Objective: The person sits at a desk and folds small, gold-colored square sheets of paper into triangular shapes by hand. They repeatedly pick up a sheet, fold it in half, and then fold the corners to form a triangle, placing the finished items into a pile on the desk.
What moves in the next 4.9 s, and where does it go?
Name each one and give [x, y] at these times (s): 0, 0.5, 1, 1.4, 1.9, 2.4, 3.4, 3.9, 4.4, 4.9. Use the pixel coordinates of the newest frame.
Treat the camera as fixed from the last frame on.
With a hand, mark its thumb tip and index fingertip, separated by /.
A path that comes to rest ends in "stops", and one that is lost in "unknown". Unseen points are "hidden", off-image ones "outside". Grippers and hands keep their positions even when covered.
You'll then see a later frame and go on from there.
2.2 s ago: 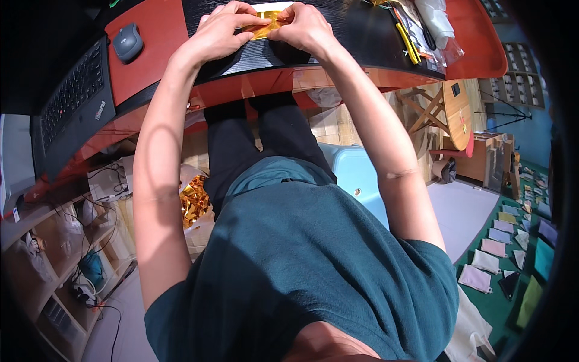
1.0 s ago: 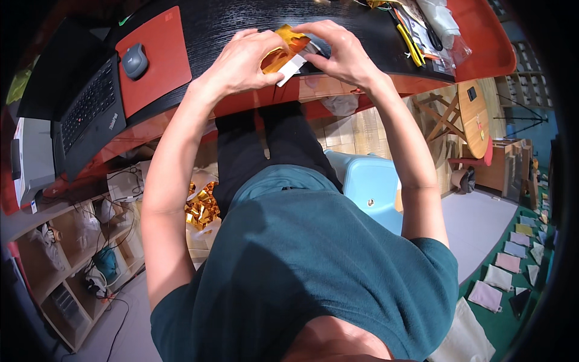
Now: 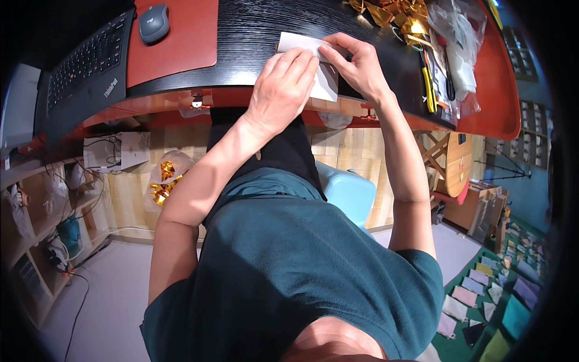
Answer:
gold foil paper sheet with white back: [312, 63] [316, 64] [318, 65] [318, 65] [316, 65] [313, 65] [301, 68] [309, 68] [316, 63] [318, 64]
left hand: [310, 80]/[318, 61] [317, 82]/[318, 57] [320, 82]/[318, 55] [320, 82]/[318, 55] [320, 82]/[318, 55] [318, 82]/[316, 57] [294, 88]/[293, 57] [310, 91]/[305, 57] [315, 70]/[315, 54] [300, 90]/[311, 76]

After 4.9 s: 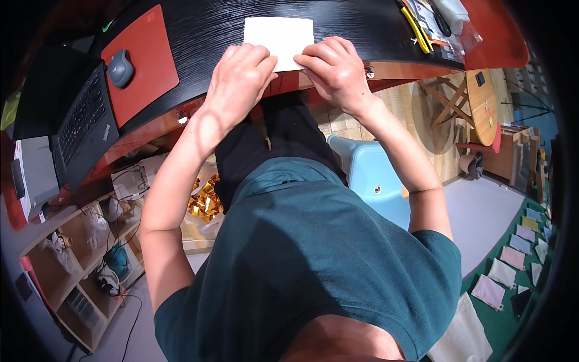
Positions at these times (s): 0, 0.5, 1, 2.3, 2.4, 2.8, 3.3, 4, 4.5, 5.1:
gold foil paper sheet with white back: [279, 43] [277, 37] [280, 39] [286, 97] [287, 98] [287, 100] [286, 83] [283, 89] [285, 87] [284, 83]
left hand: [272, 75]/[275, 58] [270, 49]/[265, 39] [268, 46]/[262, 37] [273, 84]/[272, 77] [274, 85]/[272, 77] [272, 84]/[271, 75] [255, 73]/[248, 56] [253, 74]/[251, 63] [248, 78]/[248, 72] [214, 74]/[218, 66]
right hand: [306, 66]/[298, 57] [304, 45]/[306, 43] [305, 44]/[314, 44] [307, 75]/[302, 61] [307, 74]/[303, 63] [310, 67]/[304, 63] [317, 58]/[313, 50] [311, 57]/[308, 49] stops

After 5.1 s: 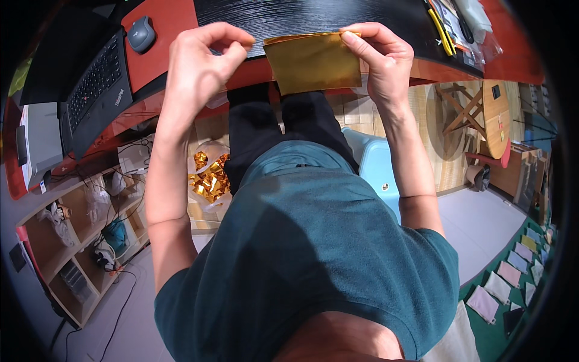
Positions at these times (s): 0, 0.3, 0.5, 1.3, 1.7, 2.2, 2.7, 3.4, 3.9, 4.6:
gold foil paper sheet with white back: [313, 62] [308, 62] [308, 57] [306, 92] [292, 79] [301, 86] [317, 79] [297, 12] [298, 17] [298, 22]
left hand: [242, 45]/[247, 38] [287, 49]/[282, 28] [279, 52]/[275, 41] [281, 71]/[277, 62] [259, 59]/[257, 57] [280, 55]/[283, 45] [272, 63]/[270, 55] [286, 26]/[258, 5] [307, 36]/[287, 7] [288, 22]/[288, 8]
right hand: [341, 37]/[340, 29] [337, 38]/[337, 31] [335, 43]/[334, 33] [342, 65]/[345, 58] [334, 42]/[331, 16] [316, 53]/[315, 50] [340, 42]/[341, 41] [359, 26]/[355, 12] [315, 48]/[312, 23] [310, 14]/[310, 10]

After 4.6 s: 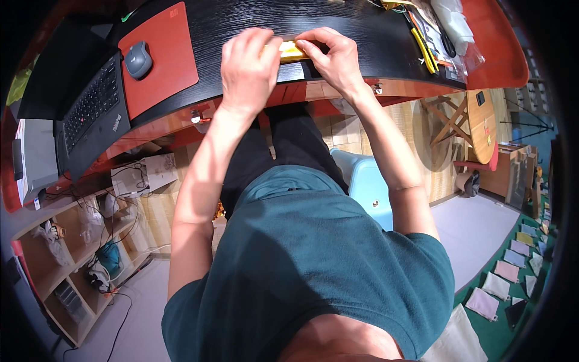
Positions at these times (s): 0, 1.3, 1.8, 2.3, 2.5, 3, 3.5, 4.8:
left hand: [278, 51]/[279, 38] [284, 73]/[292, 53] [284, 74]/[292, 53] [283, 74]/[292, 52] [283, 74]/[292, 52] [283, 72]/[292, 52] [284, 71]/[289, 54] [259, 61]/[273, 46]
right hand: [299, 42]/[299, 37] [304, 43]/[308, 38] [315, 49]/[314, 35] [308, 36]/[304, 29] [309, 36]/[304, 29] [309, 35]/[304, 29] [303, 61]/[292, 52] [292, 50]/[303, 34]

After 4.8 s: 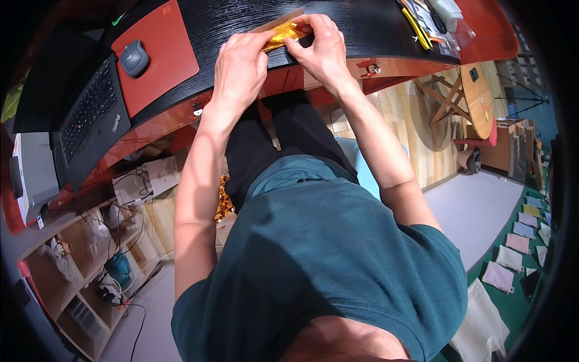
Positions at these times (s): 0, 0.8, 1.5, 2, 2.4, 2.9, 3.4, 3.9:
left hand: [259, 48]/[272, 33] [246, 62]/[269, 48] [244, 59]/[256, 47] [247, 62]/[253, 52] [257, 51]/[253, 46] [264, 70]/[271, 47] stops
right hand: [289, 36]/[298, 21] [294, 35]/[307, 24] [277, 69]/[273, 53] [277, 62]/[279, 57] [277, 44]/[283, 40] [279, 43]/[283, 40] [280, 44]/[285, 38] [290, 62]/[280, 50]

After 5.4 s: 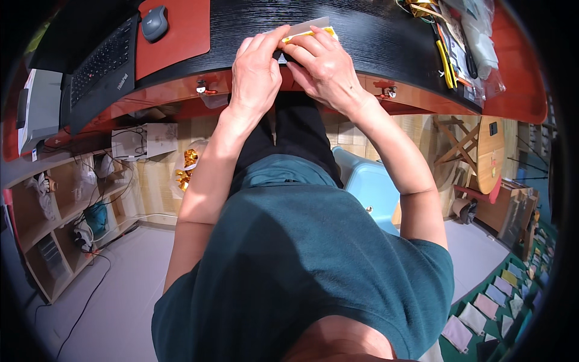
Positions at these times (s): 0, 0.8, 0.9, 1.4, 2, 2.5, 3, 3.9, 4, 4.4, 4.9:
gold foil paper sheet with white back: [303, 35] [309, 52] [312, 58] [320, 42] [317, 36] [318, 39] stops
left hand: [267, 57]/[290, 31] [293, 65]/[303, 48] [298, 69]/[304, 55] [312, 48]/[320, 40] [321, 51]/[321, 44] [323, 47]/[316, 44] [322, 45]/[315, 41] [321, 46]/[314, 41] [323, 44]/[317, 40] [316, 51]/[320, 45] [318, 54]/[327, 48]
right hand: [292, 63]/[286, 46] [336, 73]/[330, 53] [339, 79]/[331, 65] [336, 62]/[333, 49] [333, 48]/[338, 45] [332, 66]/[333, 51] [331, 65]/[334, 51] [331, 65]/[332, 53] [331, 66]/[331, 52] [332, 66]/[333, 54] [336, 65]/[336, 55]

